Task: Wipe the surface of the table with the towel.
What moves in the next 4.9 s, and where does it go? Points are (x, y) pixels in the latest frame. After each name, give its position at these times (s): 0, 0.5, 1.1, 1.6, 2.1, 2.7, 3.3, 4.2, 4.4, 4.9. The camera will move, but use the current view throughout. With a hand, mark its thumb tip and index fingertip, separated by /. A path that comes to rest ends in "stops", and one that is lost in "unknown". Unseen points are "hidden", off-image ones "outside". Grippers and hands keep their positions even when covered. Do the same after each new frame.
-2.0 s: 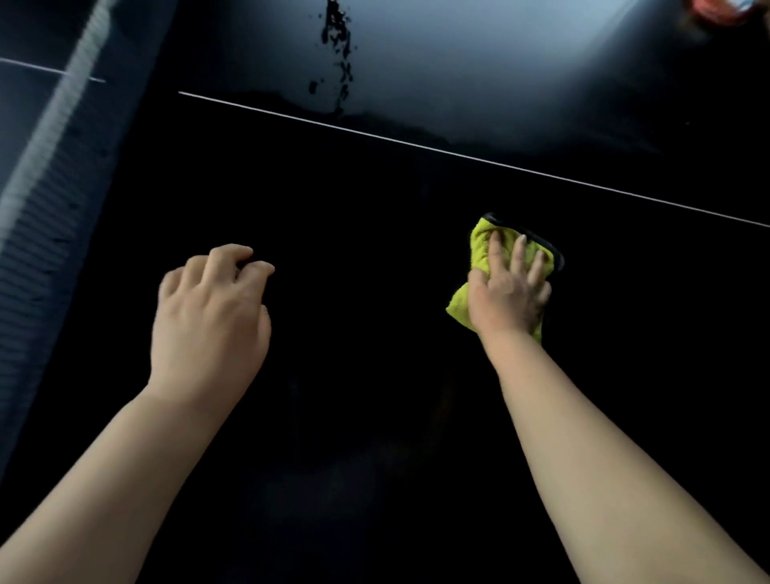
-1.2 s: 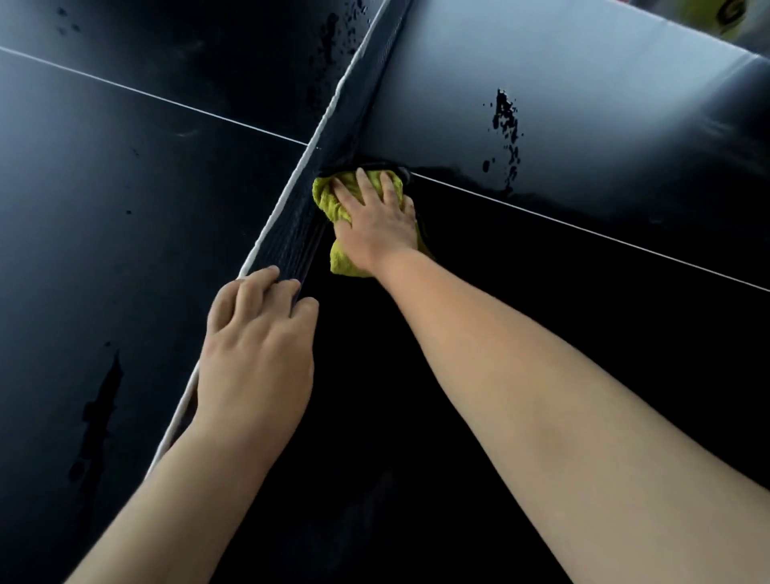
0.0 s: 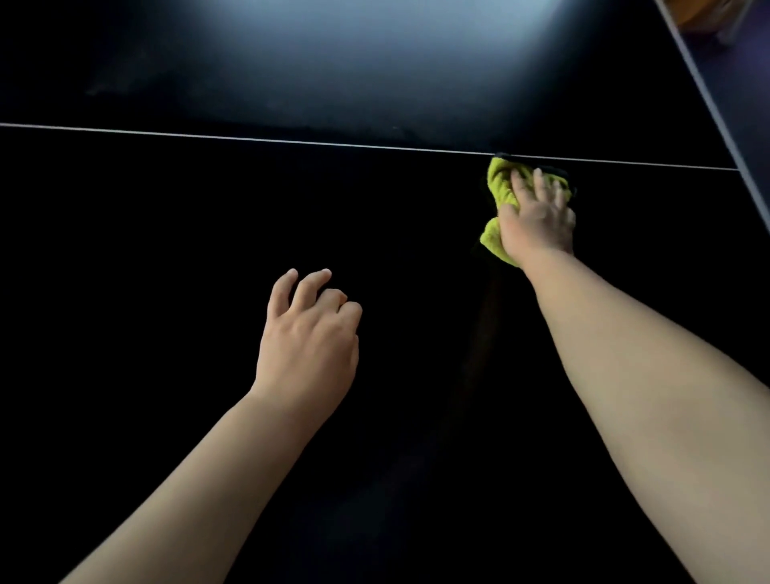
yellow towel with dark trim: (527, 207) (435, 264) (80, 458) (281, 480) (579, 359) (473, 469) outside (657, 503) (735, 527) outside
left hand: (343, 335)/(343, 327) (178, 449)/(191, 426) outside outside outside/(398, 556) outside outside outside outside outside
right hand: (509, 204)/(517, 170) (406, 265)/(423, 221) (21, 491)/(21, 411) (261, 513)/(230, 445) (557, 369)/(551, 316) (425, 471)/(447, 408) outside (632, 519)/(623, 455) (719, 547)/(698, 468) outside/(597, 578)

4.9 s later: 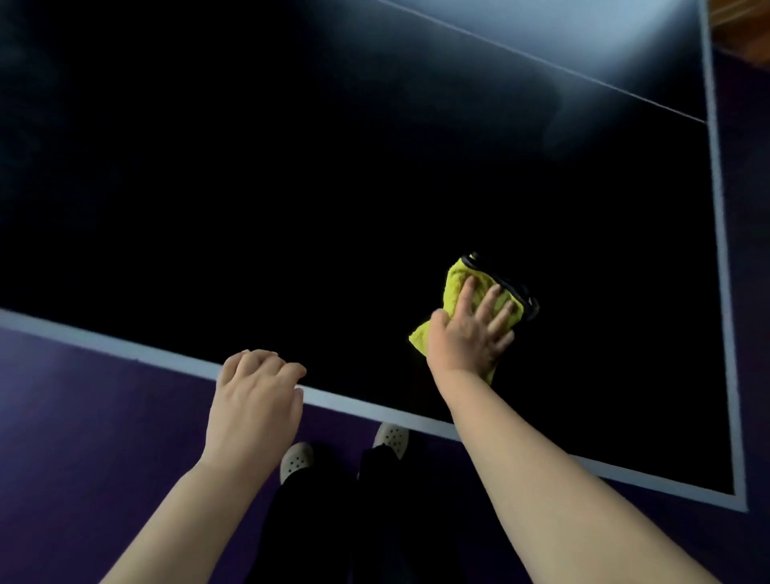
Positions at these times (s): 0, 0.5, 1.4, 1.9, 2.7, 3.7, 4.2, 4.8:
yellow towel with dark trim: (476, 315) (218, 314) (569, 379) (714, 438) (581, 430) (719, 410) (709, 305) (715, 183)
left hand: (288, 390)/(294, 380) (132, 462)/(138, 441) (488, 414)/(482, 399) (553, 435)/(533, 423) (559, 386)/(556, 374) (711, 435)/(687, 421) (707, 336)/(691, 324) (709, 279)/(706, 261)
right hand: (445, 310)/(476, 275) (179, 331)/(184, 278) (552, 392)/(550, 349) (685, 433)/(703, 399) (571, 458)/(553, 411) (721, 436)/(693, 407) (713, 326)/(681, 301) (709, 202)/(690, 173)

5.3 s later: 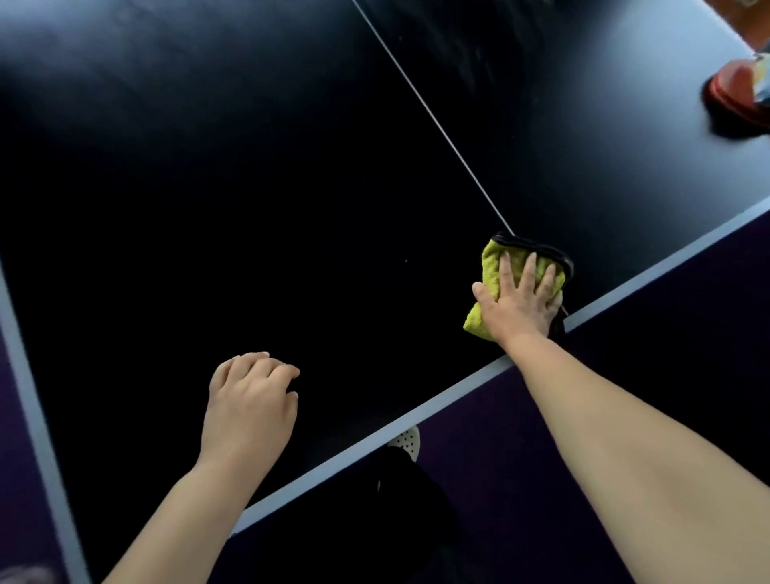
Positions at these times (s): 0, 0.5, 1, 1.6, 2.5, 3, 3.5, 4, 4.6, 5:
yellow towel with dark trim: (519, 288) (258, 364) (330, 302) (447, 319) (393, 81) (428, 229) (412, 267) (307, 114) (308, 231) (363, 353)
left hand: (286, 394)/(287, 377) (146, 418)/(151, 394) (146, 379)/(157, 361) (219, 352)/(225, 329) (323, 221)/(322, 221) (338, 284)/(337, 276) (290, 320)/(291, 311) (255, 286)/(254, 278) (227, 332)/(227, 319) (206, 405)/(205, 391)
right hand: (475, 284)/(505, 253) (219, 385)/(220, 336) (309, 312)/(311, 271) (420, 312)/(457, 287) (368, 84)/(366, 56) (414, 255)/(391, 224) (376, 264)/(405, 234) (275, 115)/(292, 85) (306, 262)/(267, 236) (325, 374)/(336, 324)

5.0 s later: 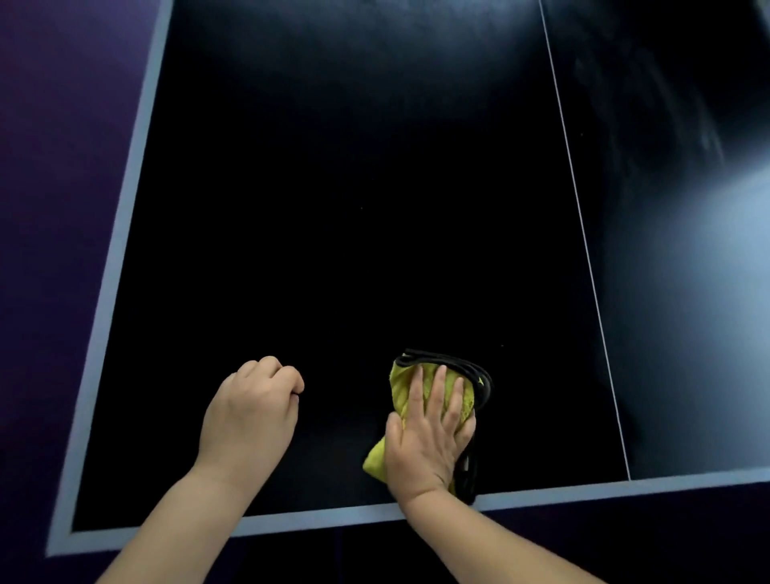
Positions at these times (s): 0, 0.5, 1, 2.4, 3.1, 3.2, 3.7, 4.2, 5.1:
yellow towel with dark trim: (432, 421) (369, 229) (303, 216) (688, 442) outside outside (753, 401) (635, 361) outside
left hand: (281, 407)/(292, 396) (250, 368)/(255, 366) (228, 406)/(235, 401) (596, 459)/(616, 456) (743, 444)/(716, 445) (735, 440)/(709, 441) (628, 403)/(641, 397) (596, 363)/(606, 358) (719, 320)/(702, 325)
right hand: (389, 424)/(415, 377) (331, 217)/(370, 193) (290, 242)/(251, 205) (677, 458)/(659, 405) outside outside (722, 391)/(744, 360) (624, 377)/(612, 336) (761, 308)/outside

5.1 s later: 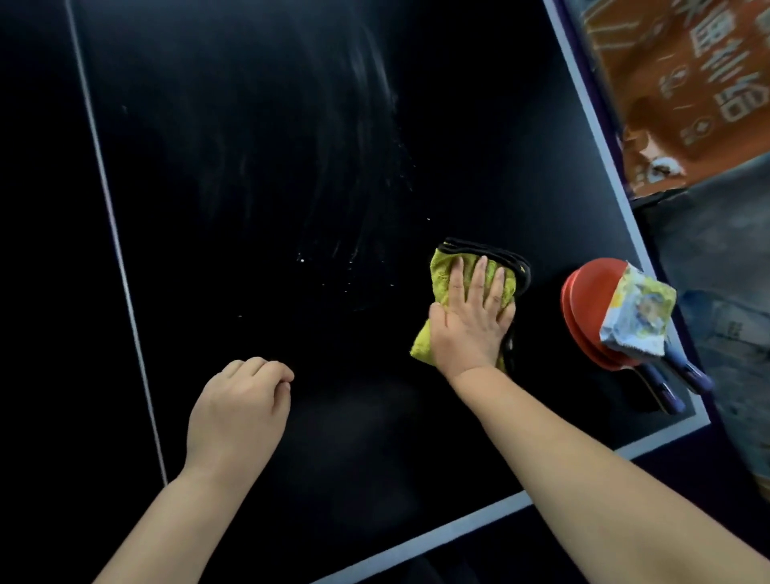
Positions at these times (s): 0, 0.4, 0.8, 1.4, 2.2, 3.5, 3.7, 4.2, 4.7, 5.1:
yellow towel with dark trim: (473, 305) (239, 361) (200, 305) (515, 189) (240, 249) (573, 135) (587, 172) (508, 264) (546, 433) (498, 309)
left hand: (278, 380)/(284, 381) (99, 447)/(111, 437) (108, 438)/(116, 433) (329, 342)/(331, 346) (155, 384)/(167, 382) (380, 220)/(382, 224) (352, 240)/(355, 243) (269, 320)/(276, 321) (330, 367)/(336, 368) (388, 315)/(390, 321)
right hand: (435, 302)/(461, 256) (188, 381)/(201, 316) (172, 336)/(138, 288) (488, 190)/(504, 152) (190, 259)/(208, 200) (556, 135)/(575, 104) (570, 160)/(599, 144) (479, 269)/(498, 226) (517, 434)/(555, 391) (465, 293)/(511, 270)

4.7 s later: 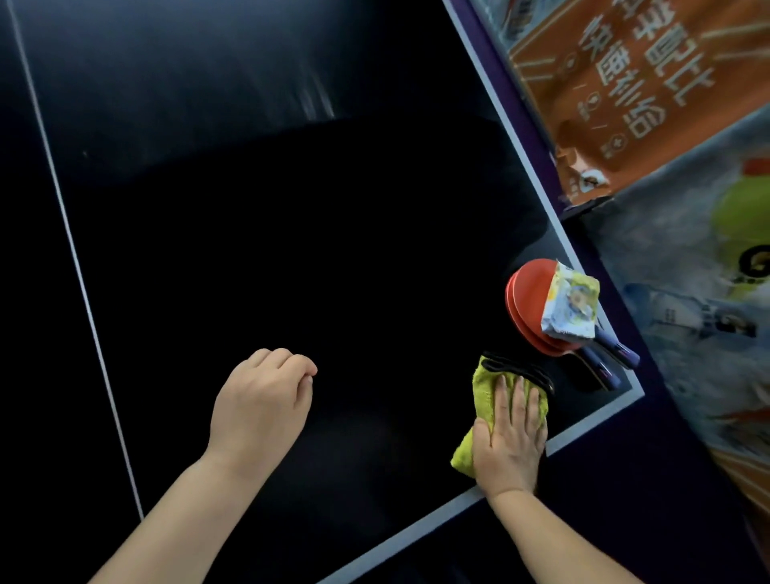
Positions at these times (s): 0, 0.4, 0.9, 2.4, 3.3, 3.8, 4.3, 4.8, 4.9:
yellow towel with dark trim: (504, 415) (452, 309) (432, 141) (392, 351) (317, 247) (380, 497) (320, 460) (250, 243) (233, 210)
left hand: (300, 372)/(306, 374) (351, 321)/(354, 327) (372, 290)/(373, 295) (293, 476)/(297, 472) (240, 419)/(246, 415) outside outside (69, 455)/(84, 452) (62, 431)/(85, 427)
right hand: (478, 419)/(508, 377) (421, 298)/(460, 274) (404, 135)/(431, 115) (361, 313)/(415, 318) (301, 279)/(268, 236) (346, 530)/(338, 455) (272, 445)/(338, 418) (202, 234)/(261, 214) (180, 202)/(237, 179)

